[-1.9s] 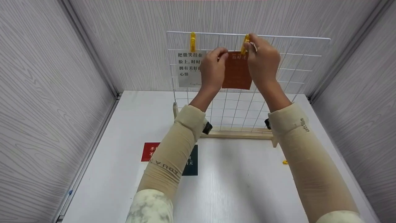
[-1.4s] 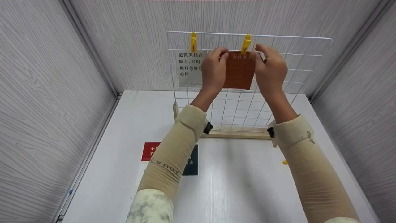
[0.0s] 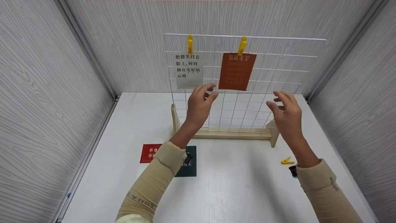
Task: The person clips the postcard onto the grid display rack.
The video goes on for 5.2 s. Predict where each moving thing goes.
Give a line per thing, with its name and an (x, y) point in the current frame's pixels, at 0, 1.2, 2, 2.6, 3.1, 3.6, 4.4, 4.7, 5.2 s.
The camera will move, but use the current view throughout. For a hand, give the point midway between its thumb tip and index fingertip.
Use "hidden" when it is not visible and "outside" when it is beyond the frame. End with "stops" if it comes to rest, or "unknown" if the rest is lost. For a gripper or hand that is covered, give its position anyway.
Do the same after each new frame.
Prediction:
yellow clothespin: (287, 162) (287, 162) (287, 162) (285, 161) (285, 161) (285, 160) (285, 152) (283, 152) (281, 153)
left hand: (215, 86) (188, 139) (178, 144) (178, 145) (180, 145) (181, 148) (180, 145) stops
right hand: (267, 95) (280, 147) (285, 153) (283, 156) (283, 156) (284, 158) (283, 151) stops

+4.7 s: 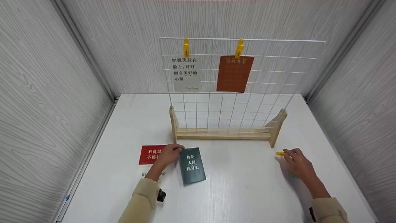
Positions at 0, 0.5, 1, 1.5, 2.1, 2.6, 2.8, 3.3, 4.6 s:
dark green postcard: (192, 166) (193, 163) (196, 163) (200, 163) (207, 157) (216, 152) (221, 149) (233, 140) (255, 111)
yellow clothespin: (282, 154) (280, 154) (276, 153) (274, 152) (270, 146) (268, 139) (267, 135) (270, 124) (285, 97)
left hand: (180, 145) (180, 144) (182, 144) (186, 143) (194, 139) (208, 134) (212, 131) (223, 122) (245, 93)
right hand: (281, 149) (279, 150) (275, 148) (272, 146) (268, 140) (266, 134) (265, 130) (268, 119) (286, 92)

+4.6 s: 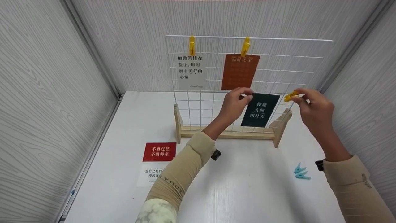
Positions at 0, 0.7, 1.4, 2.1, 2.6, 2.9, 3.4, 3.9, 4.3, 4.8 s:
dark green postcard: (260, 110) (272, 95) (279, 81) (284, 75) stops
yellow clothespin: (290, 96) (300, 76) (302, 61) (303, 53) (302, 52) (301, 52) (300, 50) stops
left hand: (250, 92) (263, 77) (271, 64) (276, 57) (277, 56) (276, 56) (276, 55) (275, 55) (274, 55) (273, 57)
right hand: (291, 91) (302, 69) (305, 52) (305, 45) (304, 44) (303, 44) stops

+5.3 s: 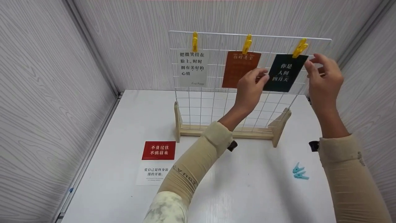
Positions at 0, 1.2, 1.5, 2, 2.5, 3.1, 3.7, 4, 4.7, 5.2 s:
left hand: (265, 71) (201, 128) (187, 134) (165, 139) (151, 140) (147, 138) (147, 139) (144, 137) (147, 139) (144, 137)
right hand: (307, 55) (295, 124) (296, 138) (302, 157) (304, 165) (302, 169) (300, 169) (302, 172) (300, 171) (298, 169)

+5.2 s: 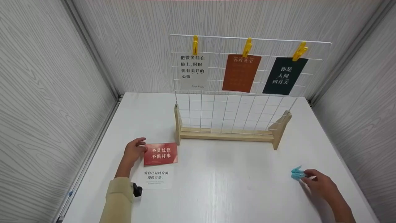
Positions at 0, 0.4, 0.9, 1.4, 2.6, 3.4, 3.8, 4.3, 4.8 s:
red postcard: (161, 154) (162, 150) (161, 147) (169, 146) (202, 137) (209, 123) (208, 117) (208, 113) (208, 111)
light blue clothespin: (298, 175) (297, 173) (291, 167) (282, 162) (252, 149) (242, 136) (236, 125) (228, 117) (220, 110)
left hand: (144, 140) (144, 141) (142, 137) (148, 136) (184, 126) (190, 113) (190, 106) (190, 103) (190, 100)
right hand: (299, 172) (298, 167) (291, 159) (282, 155) (249, 142) (239, 131) (233, 119) (227, 108) (220, 101)

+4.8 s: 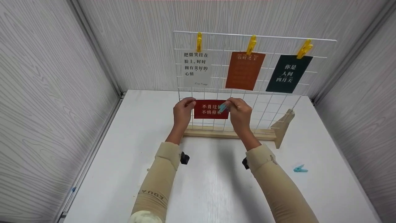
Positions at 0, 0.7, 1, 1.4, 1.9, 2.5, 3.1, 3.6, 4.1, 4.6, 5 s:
light blue clothespin: (223, 108) (217, 100) (215, 98) (214, 97) stops
left hand: (193, 97) (192, 96) (193, 96) (192, 96) (193, 96) (193, 96) (192, 97) (190, 99) (182, 114) (170, 131) (162, 142)
right hand: (223, 99) (219, 92) (216, 92) (214, 92) (214, 91) (215, 94) (228, 105) (237, 110) (256, 121) (275, 132) (290, 144)

